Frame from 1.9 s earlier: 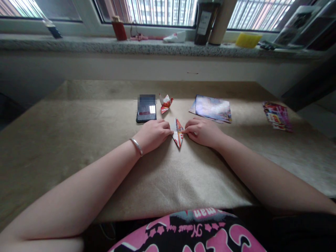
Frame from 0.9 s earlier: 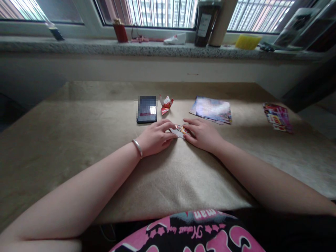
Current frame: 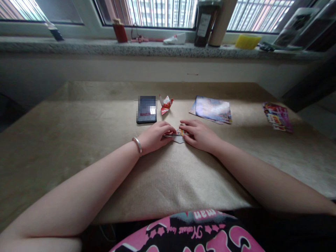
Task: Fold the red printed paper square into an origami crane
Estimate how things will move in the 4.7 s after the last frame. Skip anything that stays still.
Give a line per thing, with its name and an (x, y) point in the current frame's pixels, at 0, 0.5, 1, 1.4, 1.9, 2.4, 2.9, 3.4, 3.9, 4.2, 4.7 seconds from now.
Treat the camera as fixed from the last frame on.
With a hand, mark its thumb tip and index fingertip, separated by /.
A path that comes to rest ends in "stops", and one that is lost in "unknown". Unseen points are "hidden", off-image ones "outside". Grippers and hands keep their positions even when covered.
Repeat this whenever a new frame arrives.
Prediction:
left hand: (173, 137)/(175, 133) (173, 139)/(178, 134) (174, 135)/(177, 135) (176, 145)/(177, 142) (173, 139)/(180, 143) (169, 135)/(174, 136) (174, 135)/(173, 132) (175, 134)/(173, 130) (176, 135)/(174, 129) (175, 135)/(174, 129) (174, 133)/(175, 133)
right hand: (184, 136)/(178, 129) (184, 137)/(182, 134) (186, 135)/(183, 136) (184, 142)/(182, 142) (183, 138)/(177, 136) (183, 136)/(182, 135) (182, 135)/(182, 125) (181, 136)/(181, 125) (181, 136)/(181, 127) (182, 134)/(184, 130) (183, 134)/(182, 134)

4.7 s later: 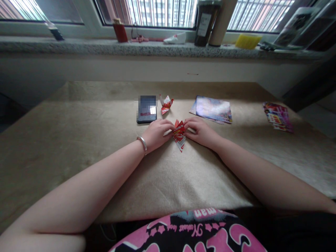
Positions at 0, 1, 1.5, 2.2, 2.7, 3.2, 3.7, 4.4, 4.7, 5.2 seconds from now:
left hand: (175, 133)/(176, 133) (175, 136)/(178, 136) (172, 136)/(178, 136) (166, 137)/(174, 138) (169, 137)/(176, 138) (172, 139)/(181, 138) (172, 140)/(182, 136) (170, 138)/(176, 136) (169, 137)/(175, 136) (173, 139)/(178, 137)
right hand: (183, 133)/(183, 133) (184, 137)/(181, 138) (186, 138)/(183, 138) (189, 137)/(188, 139) (181, 145)/(183, 136) (185, 138)/(181, 134) (187, 139)/(181, 138) (197, 135)/(195, 137) (194, 134)/(193, 135) (183, 137)/(181, 138)

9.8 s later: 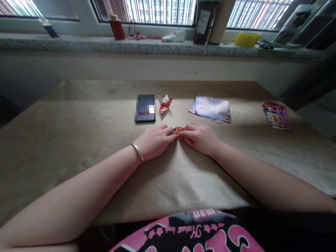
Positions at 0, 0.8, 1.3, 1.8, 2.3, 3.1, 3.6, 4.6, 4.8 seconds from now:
left hand: (172, 140)/(177, 138) (168, 140)/(171, 141) (166, 139)/(170, 140) (170, 140)/(178, 137) (169, 138)/(175, 135) (178, 145)/(179, 134) (173, 138)/(179, 135) (175, 138)/(172, 138) (175, 137)/(171, 138)
right hand: (182, 137)/(180, 137) (187, 137)/(184, 139) (191, 138)/(188, 140) (190, 136)/(186, 137) (190, 134)/(182, 137) (181, 140)/(179, 137) stops

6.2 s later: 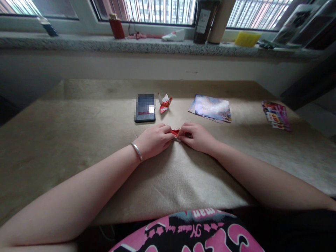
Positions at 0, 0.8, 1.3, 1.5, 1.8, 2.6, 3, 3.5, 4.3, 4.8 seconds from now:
left hand: (172, 139)/(173, 139) (171, 142)/(178, 138) (171, 142)/(178, 138) (172, 142)/(177, 138) (172, 141)/(178, 137) (171, 142)/(180, 137) (171, 143)/(180, 137) (169, 142)/(179, 137) (167, 140)/(175, 139) (166, 140)/(171, 140)
right hand: (180, 137)/(179, 140) (182, 138)/(184, 140) (181, 140)/(179, 139) (181, 138)/(179, 139) (181, 136)/(180, 138) (181, 136)/(181, 137) (182, 137)/(181, 138) (184, 138)/(182, 139) (187, 141)/(183, 141) (192, 140)/(188, 141)

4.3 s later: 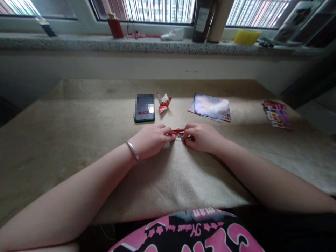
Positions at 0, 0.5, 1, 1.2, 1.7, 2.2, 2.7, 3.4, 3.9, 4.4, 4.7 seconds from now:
left hand: (167, 139)/(175, 139) (166, 139)/(171, 140) (164, 139)/(171, 139) (163, 139)/(171, 138) (171, 138)/(176, 127) (173, 140)/(179, 127) (172, 137)/(179, 126) (174, 137)/(176, 135) (173, 137)/(175, 137) stops
right hand: (187, 140)/(183, 141) (192, 140)/(188, 141) (191, 138)/(188, 138) (190, 136)/(186, 132) (181, 140)/(181, 133) (180, 140)/(178, 132) (181, 136)/(181, 136) (181, 136)/(179, 136) (180, 139)/(179, 141) stops

